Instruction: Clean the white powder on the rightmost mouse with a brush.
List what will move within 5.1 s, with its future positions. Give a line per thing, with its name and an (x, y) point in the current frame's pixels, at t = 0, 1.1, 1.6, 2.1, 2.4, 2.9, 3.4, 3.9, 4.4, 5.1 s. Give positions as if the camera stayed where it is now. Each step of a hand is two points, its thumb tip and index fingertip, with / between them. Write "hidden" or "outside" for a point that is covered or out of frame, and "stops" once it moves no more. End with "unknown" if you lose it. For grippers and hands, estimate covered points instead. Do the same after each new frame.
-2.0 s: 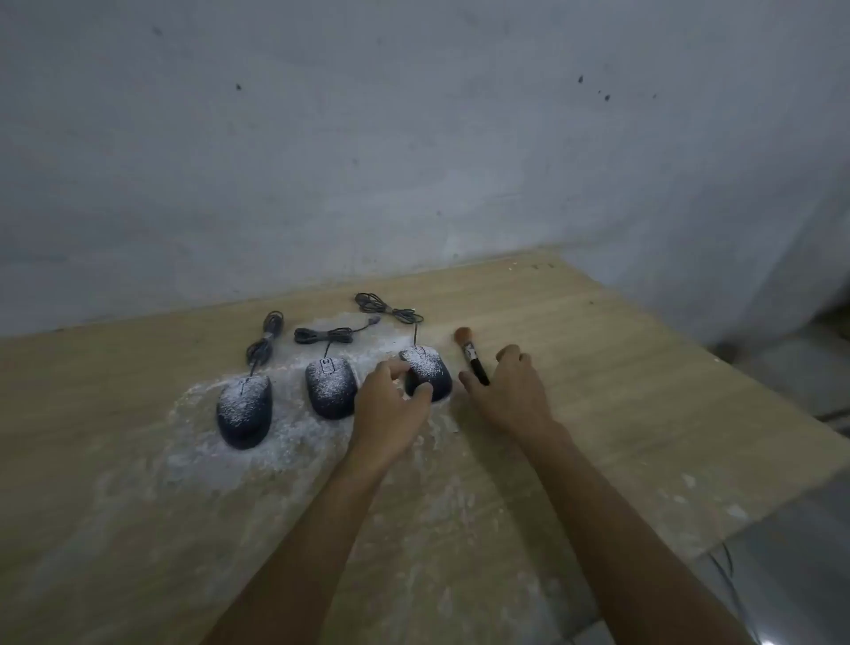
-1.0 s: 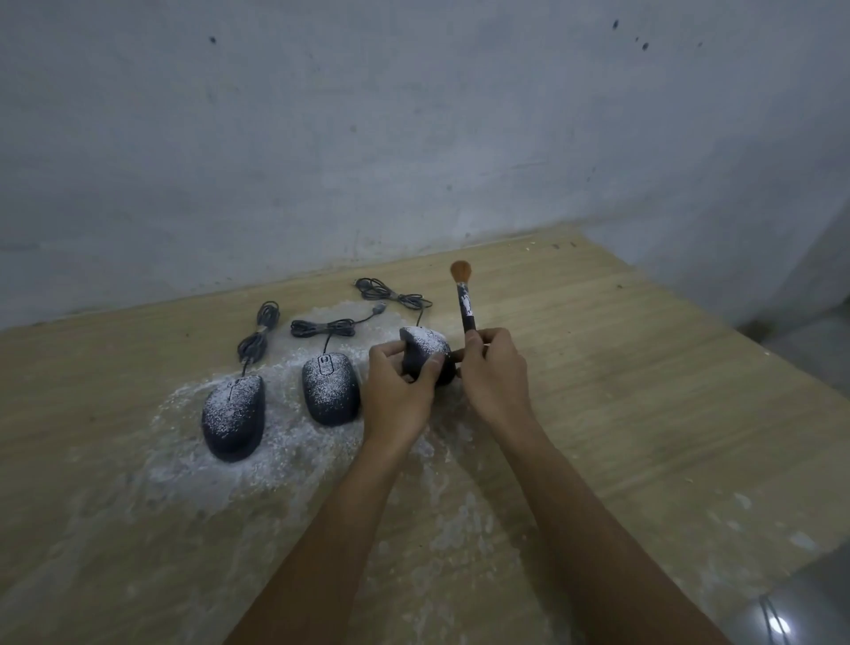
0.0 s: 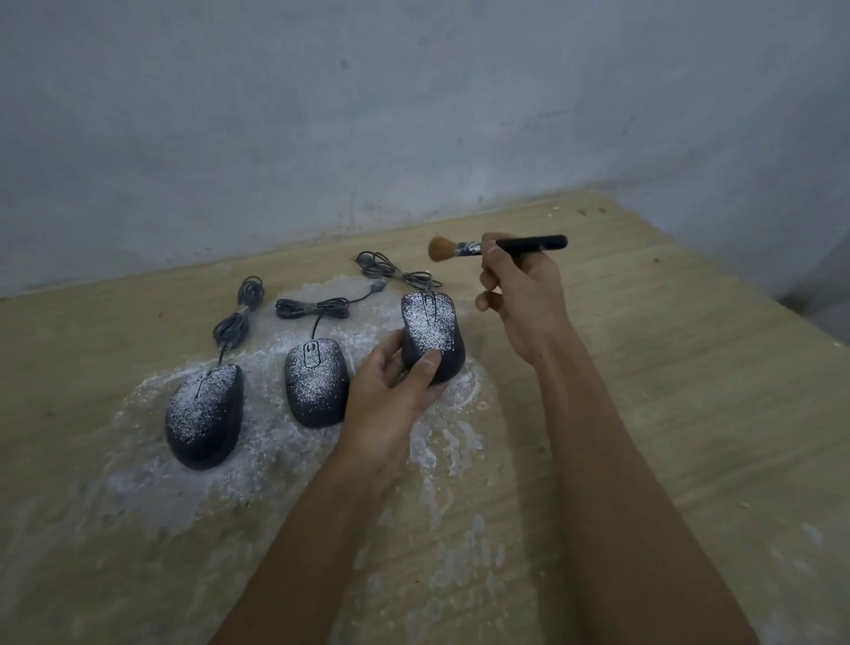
black-handled makeup brush: (498, 246) (491, 243) (482, 239) (487, 248) (502, 266) (495, 264) (487, 251) (497, 259) (530, 261) (518, 268)
right hand: (489, 242)/(482, 245) (477, 235)/(479, 252) (467, 233)/(469, 247) (474, 246)/(463, 255) (486, 259)/(477, 273) (483, 257)/(474, 271) (472, 249)/(466, 255) (484, 251)/(478, 263) (512, 254)/(499, 264) (497, 258)/(488, 269)

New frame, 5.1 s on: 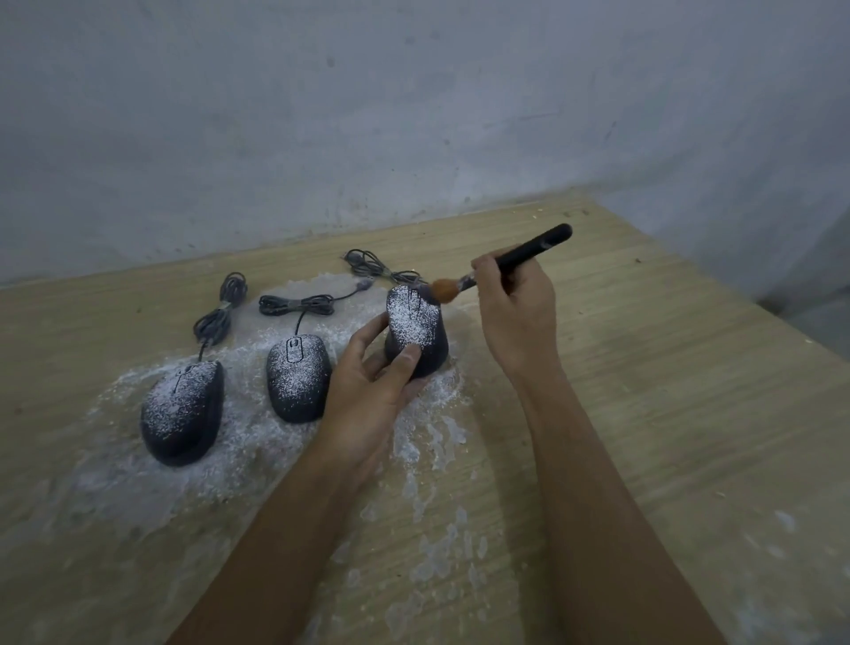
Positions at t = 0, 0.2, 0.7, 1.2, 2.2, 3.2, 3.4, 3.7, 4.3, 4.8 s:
black-handled makeup brush: (502, 263) (486, 266) (475, 255) (500, 249) (486, 266) (498, 269) (492, 271) (501, 280) (506, 271) (481, 258)
right hand: (481, 254)/(473, 265) (470, 256)/(463, 266) (461, 254)/(453, 253) (480, 244)/(474, 251) (471, 257)/(463, 271) (477, 259)/(469, 270) (474, 263)/(467, 276) (481, 271)/(472, 282) (489, 265)/(478, 276) (467, 252)/(457, 256)

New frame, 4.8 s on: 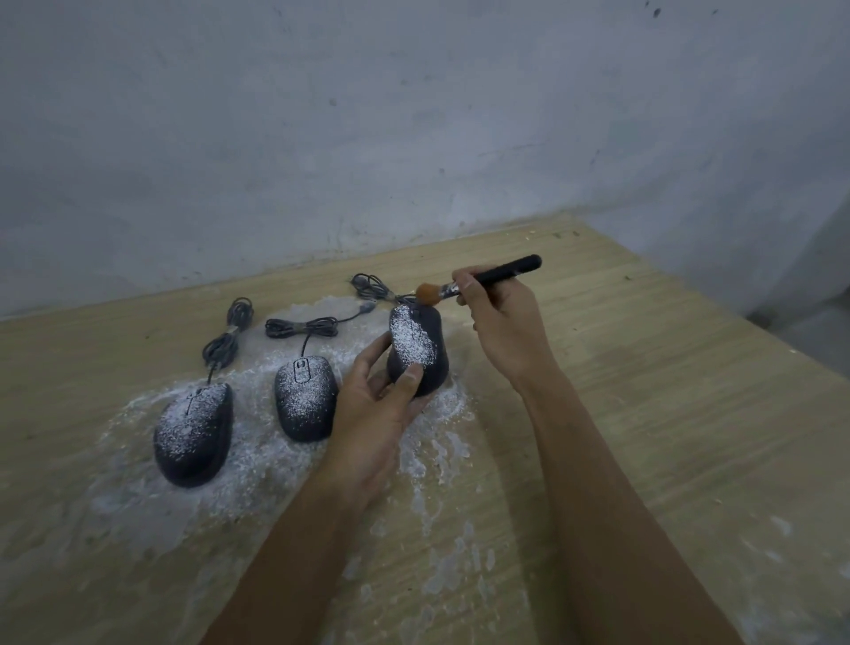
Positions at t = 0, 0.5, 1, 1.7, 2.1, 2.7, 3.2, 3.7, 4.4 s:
black-handled makeup brush: (478, 279) (485, 281) (477, 284) (481, 287) (475, 294) (484, 282) (481, 282) (476, 290) (505, 304)
right hand: (465, 273)/(455, 278) (473, 274)/(465, 282) (463, 277)/(454, 284) (462, 281)/(456, 287) (456, 288)/(449, 296) (461, 279)/(456, 288) (456, 283)/(452, 290) (458, 288)/(452, 300) (488, 296)/(479, 307)

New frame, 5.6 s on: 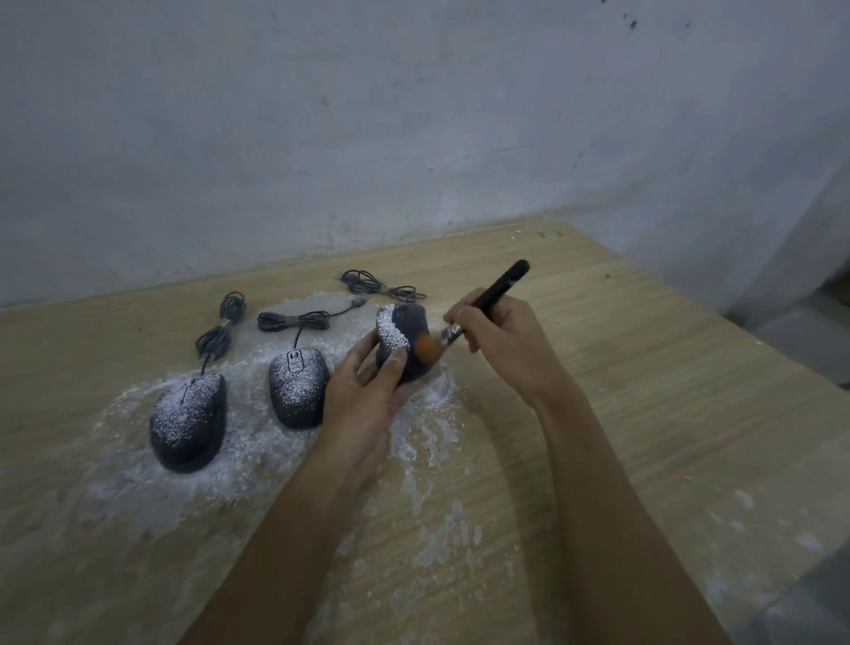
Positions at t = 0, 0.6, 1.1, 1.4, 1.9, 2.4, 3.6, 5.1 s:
black-handled makeup brush: (473, 310) (484, 306) (483, 268) (439, 257) (452, 253) (447, 244) (447, 259) (481, 269)
right hand: (454, 308)/(447, 322) (465, 298)/(458, 310) (463, 259)/(456, 274) (420, 250)/(417, 263) (432, 248)/(427, 262) (427, 240)/(424, 251) (423, 258)/(423, 271) (458, 263)/(452, 271)

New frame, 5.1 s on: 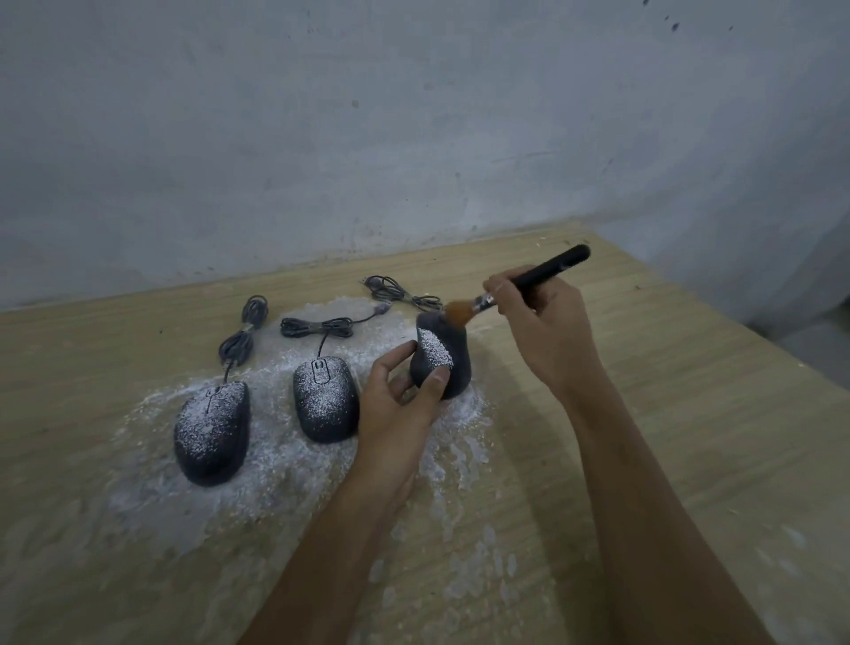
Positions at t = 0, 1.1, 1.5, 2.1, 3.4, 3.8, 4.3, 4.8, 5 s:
black-handled makeup brush: (518, 283) (506, 314) (511, 310) (513, 306) (484, 264) (485, 270) (470, 269) (481, 283) (467, 269)
right hand: (492, 275)/(487, 284) (481, 307)/(476, 317) (487, 308)/(482, 317) (488, 298)/(481, 307) (461, 257)/(459, 271) (463, 272)/(459, 285) (449, 271)/(446, 281) (458, 289)/(457, 302) (451, 269)/(444, 279)

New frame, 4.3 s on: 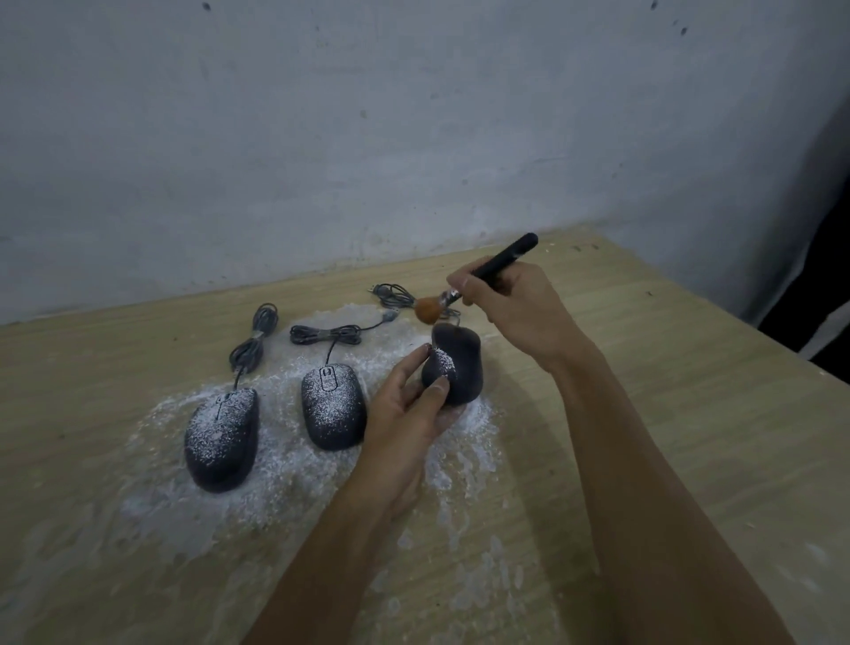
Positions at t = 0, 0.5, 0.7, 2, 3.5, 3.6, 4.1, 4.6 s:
black-handled makeup brush: (477, 277) (487, 291) (473, 277) (456, 309) (471, 298) (476, 265) (446, 287) (439, 300)
left hand: (443, 381)/(432, 345) (443, 382)/(432, 348) (441, 381)/(430, 349) (453, 392)/(426, 349) (452, 387)/(417, 352) (451, 388)/(409, 348) (461, 392)/(405, 349) (459, 389)/(399, 346)
right hand: (456, 279)/(453, 289) (464, 297)/(463, 310) (457, 277)/(450, 287) (432, 316)/(434, 324) (451, 303)/(448, 313) (452, 266)/(449, 276) (427, 297)/(432, 306) (419, 302)/(432, 316)

